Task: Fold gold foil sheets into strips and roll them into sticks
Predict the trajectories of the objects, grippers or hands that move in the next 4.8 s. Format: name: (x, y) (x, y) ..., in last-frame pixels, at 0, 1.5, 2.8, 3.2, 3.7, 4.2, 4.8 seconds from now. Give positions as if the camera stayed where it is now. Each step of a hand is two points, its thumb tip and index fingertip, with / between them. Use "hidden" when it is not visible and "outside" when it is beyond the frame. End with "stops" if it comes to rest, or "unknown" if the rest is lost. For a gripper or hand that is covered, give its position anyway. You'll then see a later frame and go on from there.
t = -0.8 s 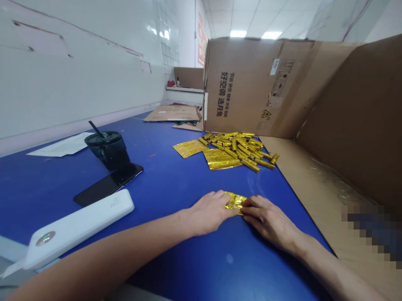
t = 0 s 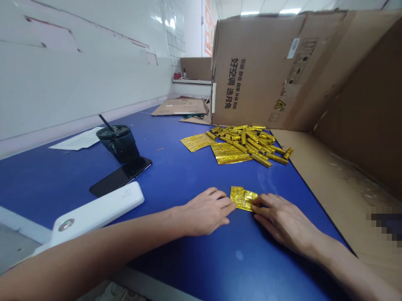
left hand: (229, 223)/(236, 209) (249, 226)/(246, 205) (239, 212)/(248, 197) (235, 206)/(238, 206) (235, 194)/(240, 197) (234, 186)/(236, 189) (240, 194)/(237, 195)
right hand: (258, 214)/(251, 214) (258, 213)/(252, 217) (262, 215)/(252, 214) (259, 207)/(255, 211) (260, 202)/(256, 207) (258, 192)/(254, 195) (256, 192)/(254, 196)

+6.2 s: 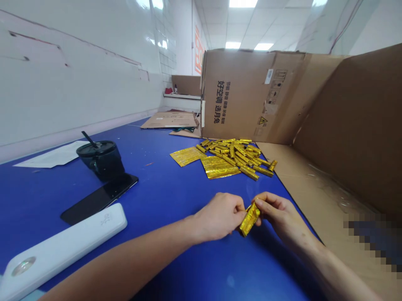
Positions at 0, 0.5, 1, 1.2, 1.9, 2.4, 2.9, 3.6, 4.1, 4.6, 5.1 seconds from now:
gold foil sheet: (249, 219) (257, 217) (259, 212) (256, 207) (247, 200) (242, 220) (247, 221) (246, 207) (236, 209) (233, 210) (235, 212)
left hand: (243, 214)/(243, 222) (254, 223)/(255, 222) (261, 240)/(258, 221) (252, 212)/(251, 215) (239, 193)/(244, 197) (237, 215)/(239, 223) (241, 217)/(240, 225) (238, 206)/(245, 195) (228, 209)/(228, 211) (226, 212)/(224, 215) (225, 213)/(225, 217)
right hand: (256, 201)/(254, 208) (259, 199)/(257, 202) (263, 196)/(261, 198) (263, 196)/(262, 197) (256, 200)/(251, 202) (252, 213)/(247, 219) (249, 206)/(248, 215) (254, 200)/(250, 204) (246, 213)/(240, 214) (244, 217)/(241, 221) (244, 217)/(243, 225)

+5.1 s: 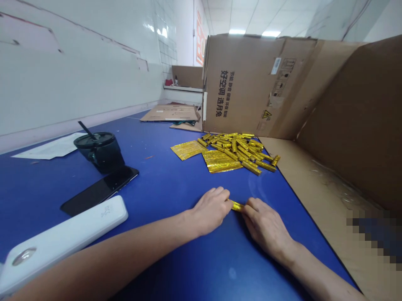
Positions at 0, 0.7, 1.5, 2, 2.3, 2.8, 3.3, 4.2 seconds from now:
left hand: (227, 207)/(226, 211) (226, 219)/(232, 208) (229, 220)/(233, 208) (230, 214)/(230, 211) (228, 216)/(233, 207) (235, 239)/(233, 208) (229, 225)/(233, 203) (235, 250)/(233, 205)
right hand: (245, 211)/(244, 219) (248, 222)/(238, 211) (235, 235)/(236, 211) (232, 235)/(234, 211) (236, 236)/(233, 210) (241, 252)/(238, 215) (228, 274)/(231, 226) (243, 252)/(239, 215)

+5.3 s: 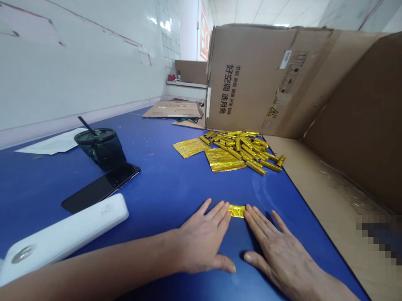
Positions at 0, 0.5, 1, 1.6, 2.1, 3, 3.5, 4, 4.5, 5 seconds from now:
gold foil sheet: (237, 212) (237, 214) (236, 213) (242, 216) (239, 211) (236, 212) (235, 207) (239, 212) (237, 216) (243, 218)
left hand: (240, 272)/(233, 215) (226, 258)/(233, 212) (224, 258)/(227, 209) (248, 262)/(244, 210) (233, 290)/(237, 222) (230, 262)/(231, 213) (252, 275)/(249, 215) (235, 258)/(235, 209) (230, 220)/(234, 215) (233, 214)/(234, 220)
right hand: (245, 255)/(242, 214) (244, 264)/(242, 222) (243, 264)/(243, 221) (245, 259)/(241, 221) (249, 235)/(246, 209) (242, 253)/(242, 216) (242, 253)/(241, 215) (244, 250)/(242, 219) (251, 223)/(243, 221) (254, 222)/(249, 222)

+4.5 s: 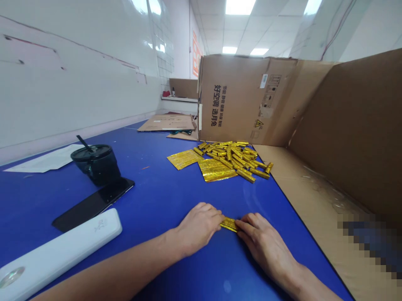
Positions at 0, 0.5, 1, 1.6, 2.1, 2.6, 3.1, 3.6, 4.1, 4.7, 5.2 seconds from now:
gold foil sheet: (229, 224) (233, 225) (234, 235) (231, 227) (226, 215) (229, 217) (232, 221) (234, 222) (233, 237) (223, 243) (223, 244)
left hand: (222, 228)/(226, 223) (224, 222)/(226, 228) (228, 232)/(230, 241) (227, 213)/(226, 223) (229, 207)/(226, 208) (235, 220)/(233, 211) (238, 256)/(233, 214) (237, 261)/(230, 220) outside/(230, 241) (212, 287)/(227, 260) (214, 290)/(227, 259)
right hand: (242, 230)/(235, 229) (242, 228)/(239, 229) (241, 230)/(241, 242) (241, 227)/(239, 231) (230, 257)/(227, 220) (229, 257)/(227, 220) (237, 268)/(232, 226) (244, 259)/(237, 226) (234, 256)/(231, 219) (235, 286)/(227, 235) (234, 290)/(225, 237)

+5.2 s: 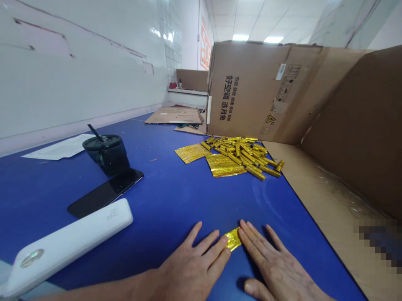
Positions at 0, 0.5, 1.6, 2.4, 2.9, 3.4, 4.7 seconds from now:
gold foil sheet: (233, 240) (237, 236) (240, 221) (239, 226) (241, 238) (238, 221) (242, 214)
left hand: (226, 285)/(238, 255) (236, 275)/(231, 247) (236, 209)/(235, 216) (233, 211)/(233, 218) (234, 215)/(234, 221) (229, 202)/(227, 209) (233, 209)/(231, 197)
right hand: (244, 286)/(235, 234) (250, 240)/(235, 231) (248, 219)/(247, 230) (246, 230)/(247, 252) (246, 229)/(256, 254) (247, 225)/(255, 248) (258, 213)/(245, 222)

